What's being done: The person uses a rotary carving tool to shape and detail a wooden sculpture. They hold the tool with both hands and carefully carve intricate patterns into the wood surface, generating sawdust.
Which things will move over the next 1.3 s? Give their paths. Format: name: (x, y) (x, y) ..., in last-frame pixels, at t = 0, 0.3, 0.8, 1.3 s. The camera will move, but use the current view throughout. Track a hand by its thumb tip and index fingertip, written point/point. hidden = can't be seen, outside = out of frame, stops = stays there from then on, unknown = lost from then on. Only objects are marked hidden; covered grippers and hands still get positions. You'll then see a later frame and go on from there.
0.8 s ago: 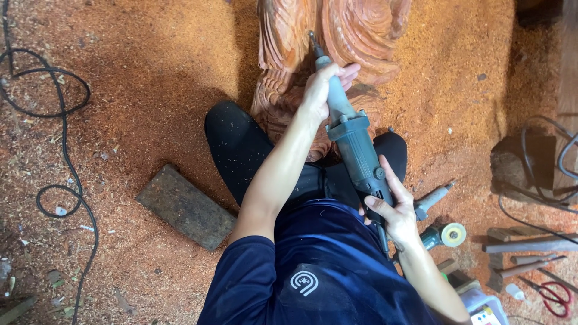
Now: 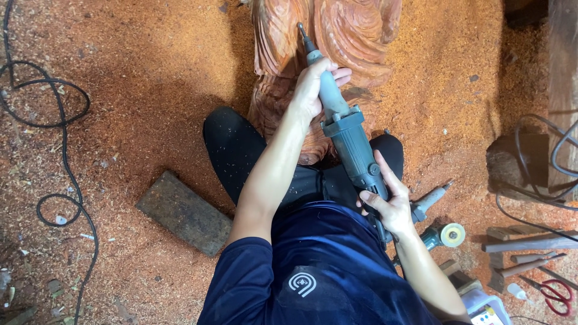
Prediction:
gray-blue rotary carving tool: (346, 132) (346, 136) (355, 174) (357, 165)
left hand: (338, 65)/(336, 68) (338, 70)/(335, 74) (356, 104)/(360, 96) (362, 93)/(366, 91)
right hand: (362, 196)/(376, 156) (362, 198)/(375, 159) (396, 264)/(386, 201) (385, 249)/(381, 187)

